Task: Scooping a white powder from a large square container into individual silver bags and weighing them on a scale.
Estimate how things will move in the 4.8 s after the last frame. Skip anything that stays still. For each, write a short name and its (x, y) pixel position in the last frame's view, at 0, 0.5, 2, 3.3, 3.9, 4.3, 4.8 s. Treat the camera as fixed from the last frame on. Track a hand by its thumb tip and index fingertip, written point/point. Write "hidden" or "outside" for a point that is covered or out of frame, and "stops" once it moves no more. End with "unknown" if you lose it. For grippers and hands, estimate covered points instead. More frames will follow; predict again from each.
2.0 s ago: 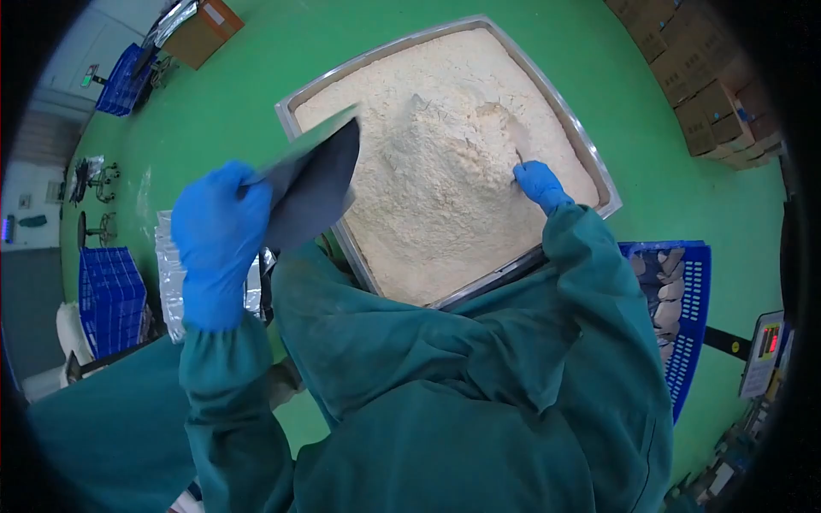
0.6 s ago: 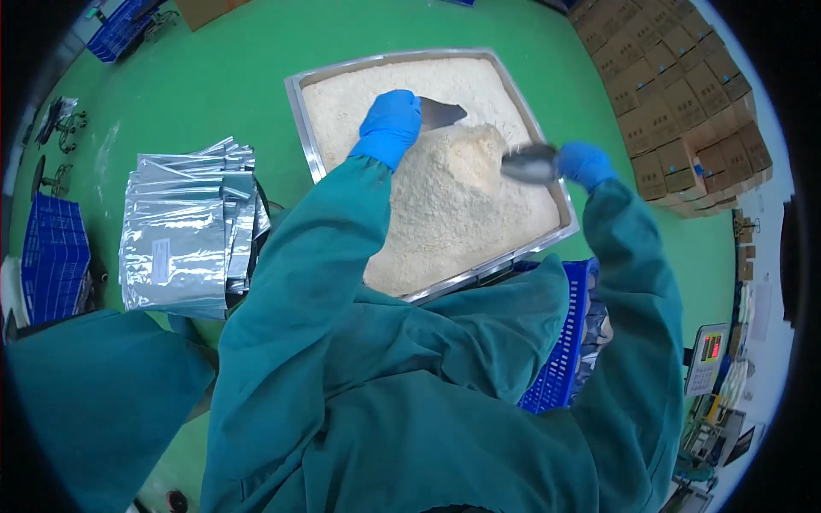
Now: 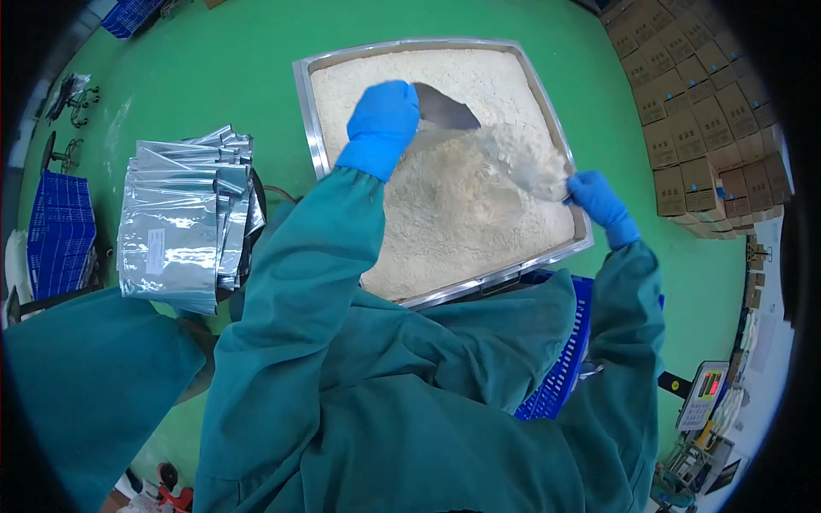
metal scoop: (534, 167) (520, 106) (497, 146) hidden (490, 174) stops
silver foil bag: (440, 118) (437, 112) (429, 115) (477, 116) (552, 139) (567, 160) (664, 453)
left hand: (410, 86)/(402, 94) (411, 94)/(404, 106) (405, 97)/(399, 107) outside (590, 3)/outside (649, 48)/outside (485, 310)/(480, 295)
right hand: (567, 179)/(567, 197) (554, 99)/(564, 102) (501, 119)/(524, 115) (555, 137)/(557, 76) (622, 142)/(629, 127) (613, 154)/(626, 137) (691, 446)/(690, 435)

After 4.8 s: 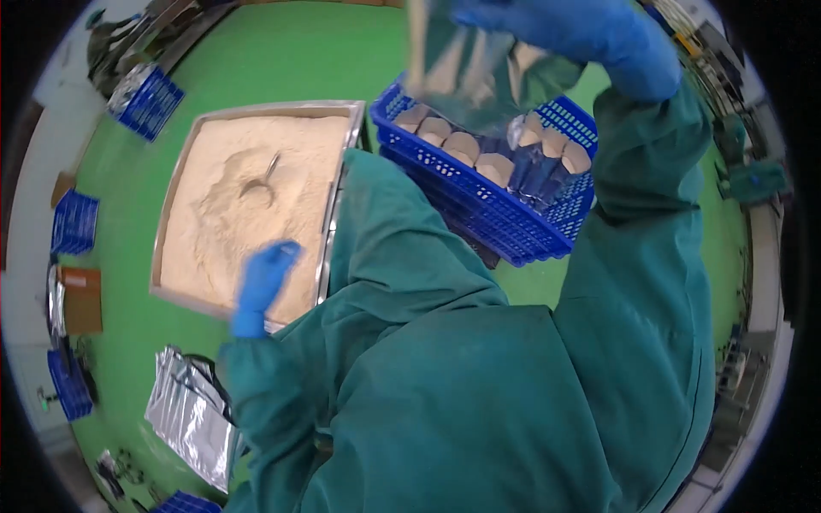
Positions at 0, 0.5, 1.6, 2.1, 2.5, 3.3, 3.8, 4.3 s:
silver foil bag: (481, 64) (524, 187) stops
left hand: (292, 249)/(293, 245) (352, 283)/(340, 291) (370, 163)/(344, 127) (273, 288)/(274, 288) (360, 283)/(345, 291) (370, 291)/(376, 319) (309, 286)/(302, 295) (198, 397)/(205, 411)
right hand: (470, 14)/(479, 17) (519, 181)/(530, 187) (408, 109)/(381, 126) (490, 249)/(483, 264) (497, 272)/(495, 286) (456, 270)/(462, 282) (442, 181)/(454, 183) (283, 270)/(283, 268)

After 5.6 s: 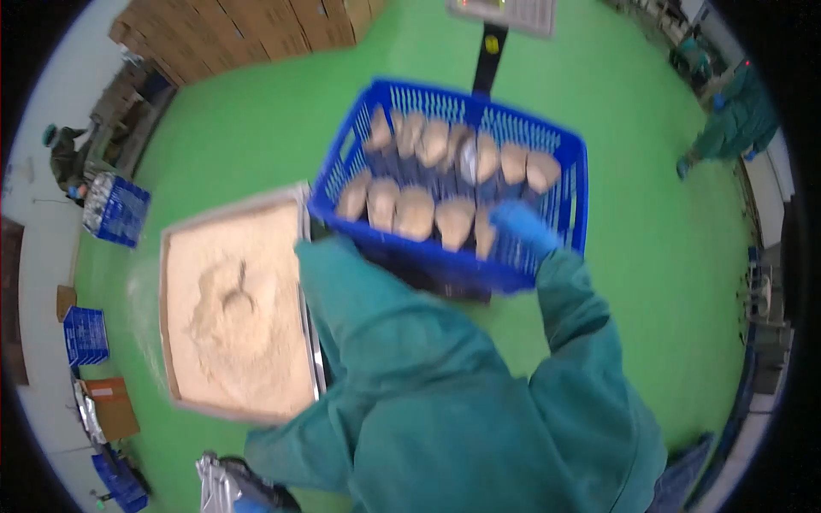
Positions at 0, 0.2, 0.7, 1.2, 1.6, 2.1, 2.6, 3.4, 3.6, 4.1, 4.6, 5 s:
metal scoop: (239, 296) (239, 296) (239, 296) (239, 296) (239, 296) (234, 296) (197, 299) (197, 290) (184, 316) (278, 268) (193, 267) (170, 293)
silver foil bag: hidden hidden (187, 483) (167, 445) (175, 410) (173, 394) (173, 400) (176, 385) (182, 387) (175, 355) stops
left hand: (237, 484)/(235, 491) (208, 493)/(201, 499) outside (178, 469)/(175, 471) (178, 416)/(176, 415) (187, 402)/(182, 399) (187, 407)/(182, 406) (178, 333)/(180, 340) (161, 329)/(168, 333) (165, 350)/(175, 355) (157, 346)/(165, 350) (165, 346)/(171, 350)
right hand: (498, 222)/(495, 223) (473, 235)/(473, 232) (478, 235)/(478, 233) (393, 161)/(395, 157) (222, 296)/(227, 296) (247, 296)/(239, 280) (193, 296)/(197, 286) (189, 275)/(194, 266) (168, 313)/(167, 299) (261, 274)/(266, 263) (179, 260)/(191, 251) (146, 296)/(148, 282)

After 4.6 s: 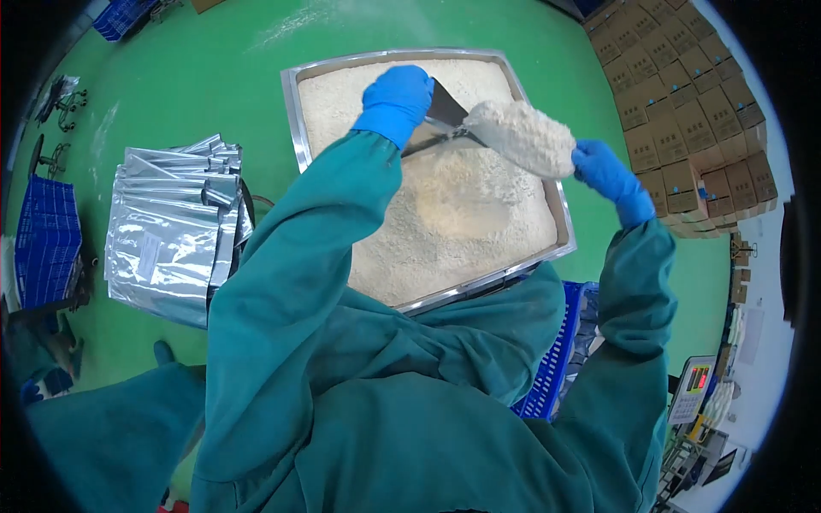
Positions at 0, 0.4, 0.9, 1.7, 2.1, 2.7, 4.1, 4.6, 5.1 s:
metal scoop: (523, 140) (503, 110) (467, 209) (515, 114) (456, 182) stops
silver foil bag: (439, 118) (439, 129) (438, 128) (430, 125) (420, 131) (490, 121) (535, 418) (514, 422) hidden
left hand: (430, 80)/(416, 87) (432, 95)/(419, 98) (421, 92)/(409, 96) (421, 85)/(413, 92) (384, 130)/(375, 120) (433, 28)/(416, 38) (590, 205)/(565, 178) (604, 275)/(595, 243) (593, 283)/(574, 267)
right hand: (566, 154)/(569, 167) (540, 105)/(547, 105) (472, 218)/(476, 221) (546, 106)/(554, 108) (454, 106)/(467, 125) (562, 107)/(569, 104) (521, 410)/(517, 416) (536, 432)/(519, 424) unknown

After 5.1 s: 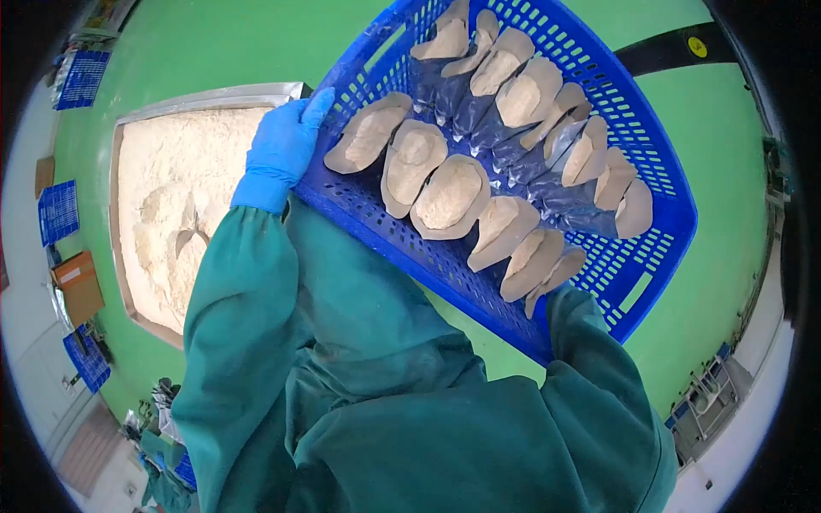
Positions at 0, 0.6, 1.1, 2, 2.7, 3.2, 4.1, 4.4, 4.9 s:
metal scoop: (190, 246) (190, 246) (190, 246) (190, 246) (190, 246) (190, 246) (208, 233) (175, 253) (166, 237)
silver foil bag: (189, 462) (189, 462) (189, 462) (189, 462) (189, 462) (189, 462) (195, 450) (203, 452) (203, 452)
left hand: (330, 98)/(313, 110) (329, 96)/(315, 112) (333, 94)/(317, 110) (314, 95)/(305, 104) (124, 410)/(70, 397) (207, 426)/(202, 440) (222, 436)/(211, 440) (208, 430)/(201, 427) (307, 386)/(305, 391)

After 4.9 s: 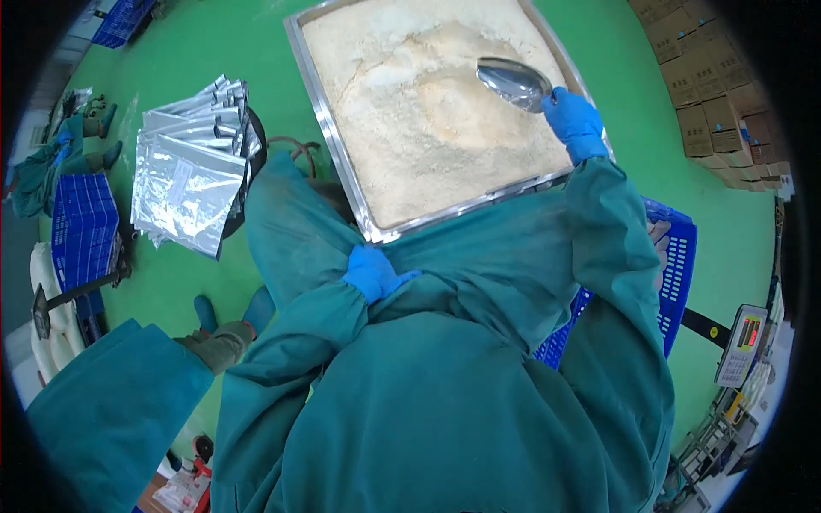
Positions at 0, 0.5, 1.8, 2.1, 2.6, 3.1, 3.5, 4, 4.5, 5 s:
metal scoop: (514, 83) (504, 38) (492, 99) (490, 103) (486, 108) (501, 109) (509, 67) (532, 14) (501, 140) (509, 22)
silver foil bag: (189, 192) (183, 176) (155, 153) (185, 170) (193, 149) (343, 64) (411, 42) (453, 32) (442, 38) (458, 48)
left hand: (417, 273)/(377, 272) (229, 187)/(190, 172) (141, 176)/(135, 178) (160, 194)/(150, 194) (132, 215)/(125, 186) (303, 47)/(297, 29) (456, 44)/(439, 40) (423, 15)/(419, 22) (409, 6)/(400, 19) (430, 15)/(424, 25)
right hand: (548, 96)/(557, 97) (522, 54)/(529, 59) (520, 121)/(522, 134) (523, 123)/(522, 137) (520, 127)/(520, 140) (540, 128)/(537, 141) (560, 76)/(569, 100) (567, 13)/(576, 14) (499, 137)/(505, 147) (557, 23)/(572, 39)

